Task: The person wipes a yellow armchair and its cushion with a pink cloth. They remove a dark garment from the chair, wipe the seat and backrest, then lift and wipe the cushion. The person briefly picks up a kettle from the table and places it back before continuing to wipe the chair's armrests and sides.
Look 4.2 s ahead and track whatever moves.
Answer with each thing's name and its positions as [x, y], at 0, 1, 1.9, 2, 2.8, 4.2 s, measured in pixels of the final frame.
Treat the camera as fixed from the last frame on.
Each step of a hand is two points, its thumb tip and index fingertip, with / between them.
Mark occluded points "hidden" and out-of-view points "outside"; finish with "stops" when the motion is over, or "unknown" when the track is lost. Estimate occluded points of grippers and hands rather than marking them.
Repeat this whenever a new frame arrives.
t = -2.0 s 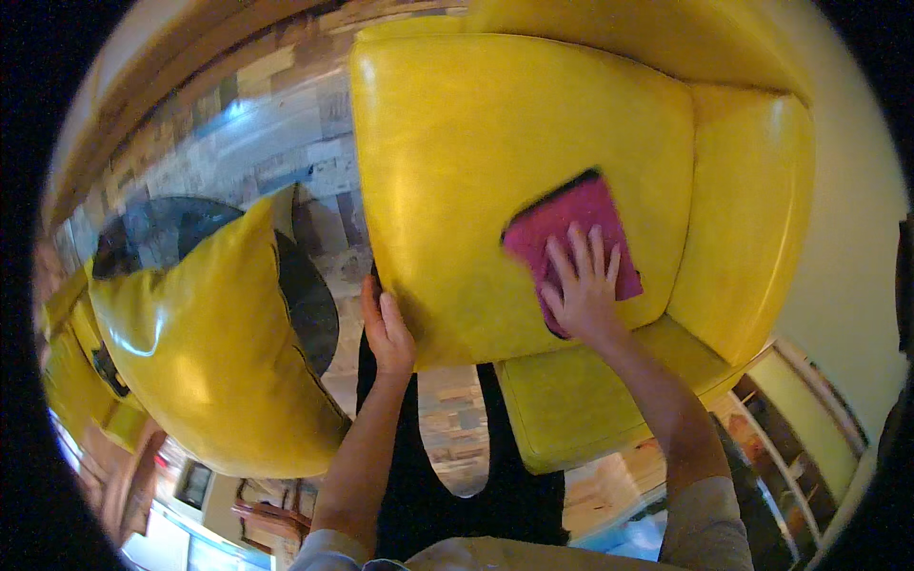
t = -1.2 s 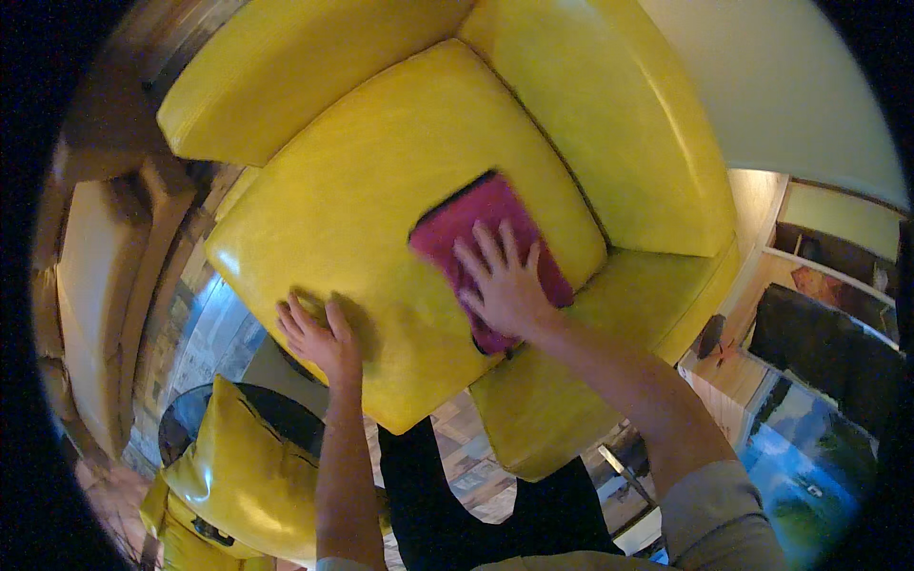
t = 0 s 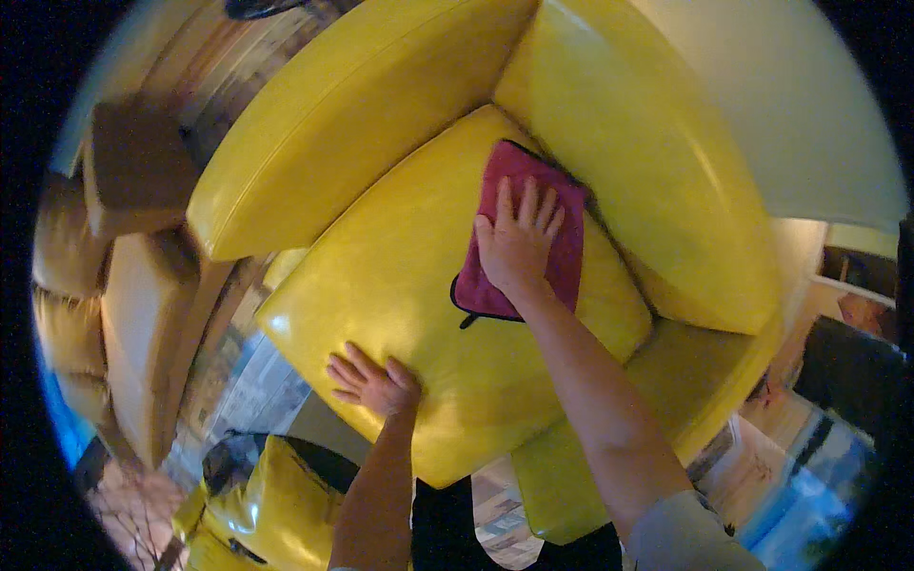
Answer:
pink and gray cleaning cloth: [526, 236] [407, 227] [580, 293] [582, 300] [572, 458] [729, 344]
left hand: [387, 356]/[345, 345] [409, 359]/[363, 346] [391, 354]/[347, 344] [391, 353]/[347, 343] [402, 415]/[379, 399] [540, 501]/[525, 481]
right hand: [482, 219]/[509, 182] [354, 228]/[369, 191] [575, 288]/[603, 260] [577, 298]/[604, 270] [592, 475]/[576, 457] [710, 381]/[720, 347]

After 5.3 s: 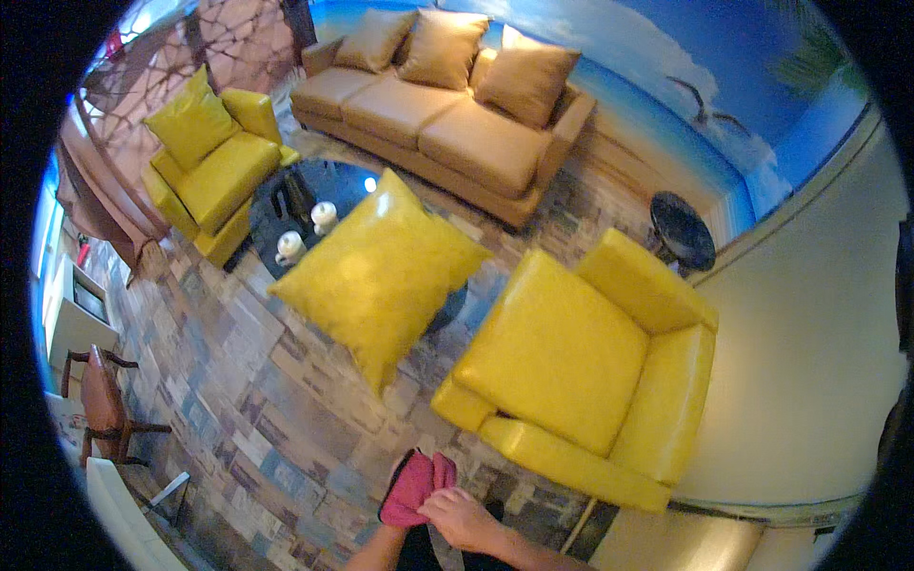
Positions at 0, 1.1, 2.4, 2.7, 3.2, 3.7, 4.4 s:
pink and gray cleaning cloth: [416, 487] [524, 454] [454, 403] [450, 398] [430, 423] [474, 435] [497, 459]
left hand: [447, 467]/[437, 461] [514, 443]/[489, 438] [455, 407]/[441, 388] [452, 390]/[444, 374] [424, 423]/[431, 416] [474, 440]/[479, 442] [502, 462]/[528, 469]
right hand: [434, 520]/[422, 509] [566, 451]/[571, 446] [568, 465]/[581, 456] [573, 472]/[587, 460] [581, 470]/[592, 461] [573, 457]/[582, 450] [566, 448]/[575, 438]

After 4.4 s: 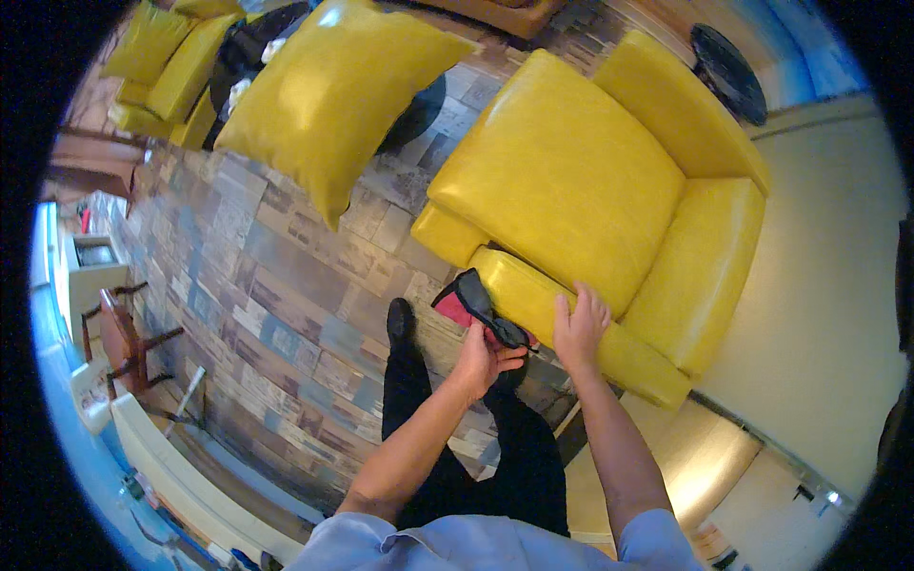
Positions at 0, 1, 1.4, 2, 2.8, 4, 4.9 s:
pink and gray cleaning cloth: [476, 307] [550, 290] [670, 386] [563, 359] [616, 362] [465, 284] [508, 311]
left hand: [481, 311]/[515, 323] [433, 309]/[440, 295] [573, 335]/[588, 315] [609, 333]/[613, 311] [618, 329]/[613, 303] [616, 336]/[632, 300] [619, 343]/[621, 312]
right hand: [565, 300]/[578, 287] [557, 317]/[570, 300] [668, 395]/[681, 401] [577, 348]/[576, 336] [615, 363]/[614, 354] [478, 276]/[482, 253] [524, 302]/[524, 284]

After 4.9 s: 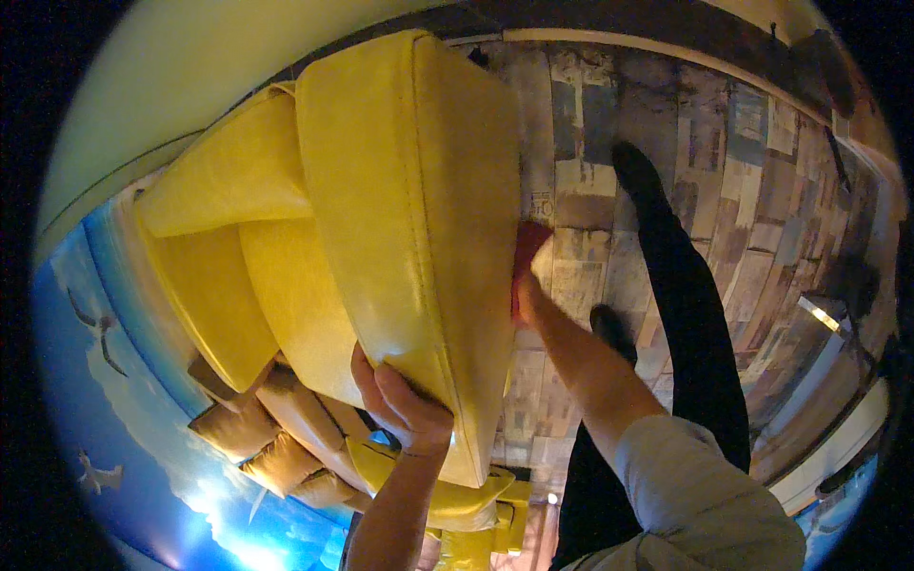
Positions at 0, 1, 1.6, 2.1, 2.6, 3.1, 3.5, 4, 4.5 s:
pink and gray cleaning cloth: [528, 260] [449, 67] [310, 86] [176, 202] [182, 196] [415, 72] [279, 107] [190, 151] [255, 139]
left hand: [398, 364]/[371, 329] [427, 360]/[399, 331] [466, 342]/[424, 319] [495, 330]/[447, 308] [489, 331]/[442, 307] [256, 235]/[230, 252] [172, 201]/[162, 216] [165, 194]/[160, 209] [169, 197]/[164, 217]
right hand: [506, 249]/[485, 256] [444, 77]/[449, 96] [296, 126]/[320, 96] [185, 206]/[155, 178] [185, 197]/[176, 158] [408, 96]/[415, 88] [266, 138]/[268, 127] [186, 175]/[192, 175] [240, 145]/[256, 148]

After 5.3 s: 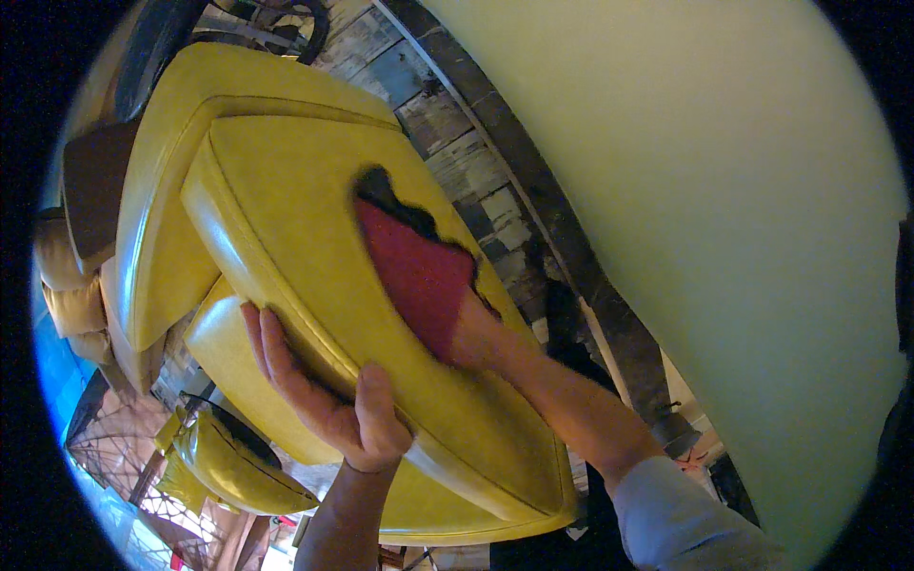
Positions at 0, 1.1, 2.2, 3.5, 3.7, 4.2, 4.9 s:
pink and gray cleaning cloth: [417, 268] [450, 300] [545, 403] [481, 261] [406, 146] [224, 135] [442, 365]
left hand: [365, 374]/[261, 314] [363, 355]/[264, 299] [380, 323]/[371, 313] [419, 357]/[392, 349] [444, 352]/[412, 340] [459, 334]/[439, 311] [473, 489]/[451, 469]
right hand: [386, 280]/[360, 222] [427, 285]/[414, 244] [531, 405]/[525, 364] [455, 229]/[447, 223] [378, 105]/[368, 125] [240, 166]/[265, 44] [453, 407]/[504, 342]

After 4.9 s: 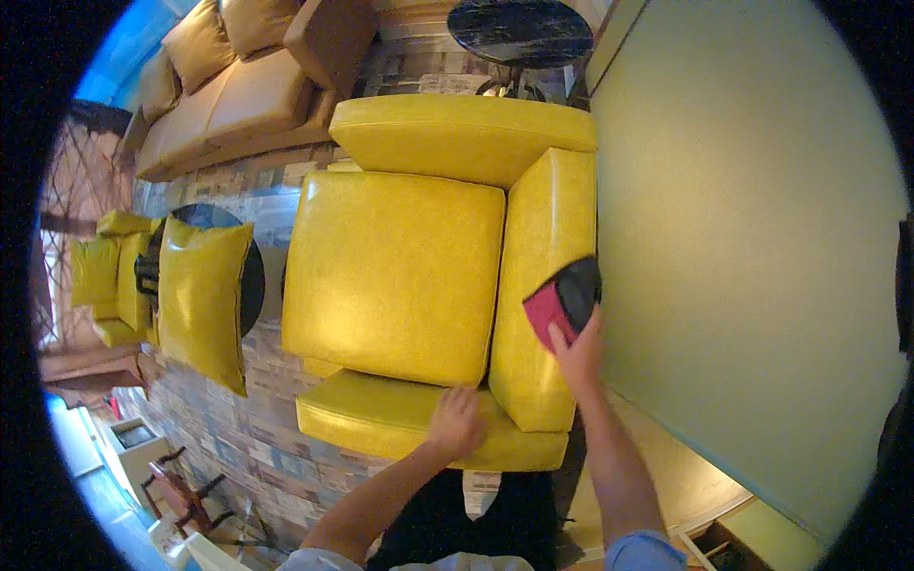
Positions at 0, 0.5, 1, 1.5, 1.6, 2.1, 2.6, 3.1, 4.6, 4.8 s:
pink and gray cleaning cloth: [564, 301] [563, 393] [549, 505] [548, 520] [547, 524] [482, 486] [275, 451] [246, 452] [243, 428] [243, 422]
yellow seat cushion: [396, 274] [396, 274] [396, 274] [396, 274] [396, 274] [396, 274] [396, 274] [396, 274] [399, 237] [455, 247]
left hand: [485, 422]/[481, 397] [413, 464]/[398, 442] [366, 516]/[363, 515] [374, 518]/[373, 509] [368, 523]/[367, 515] [331, 522]/[335, 522] [298, 473]/[306, 459] [250, 432]/[254, 425] [251, 422]/[251, 412] [253, 417]/[252, 405]
right hand: [552, 327]/[599, 303] [558, 420]/[588, 408] [547, 502]/[562, 490] [544, 530]/[559, 517] [540, 528]/[554, 515] [471, 487]/[482, 476] [269, 487]/[265, 476] [263, 451]/[264, 441] [271, 351]/[271, 342] [297, 365]/[288, 341]

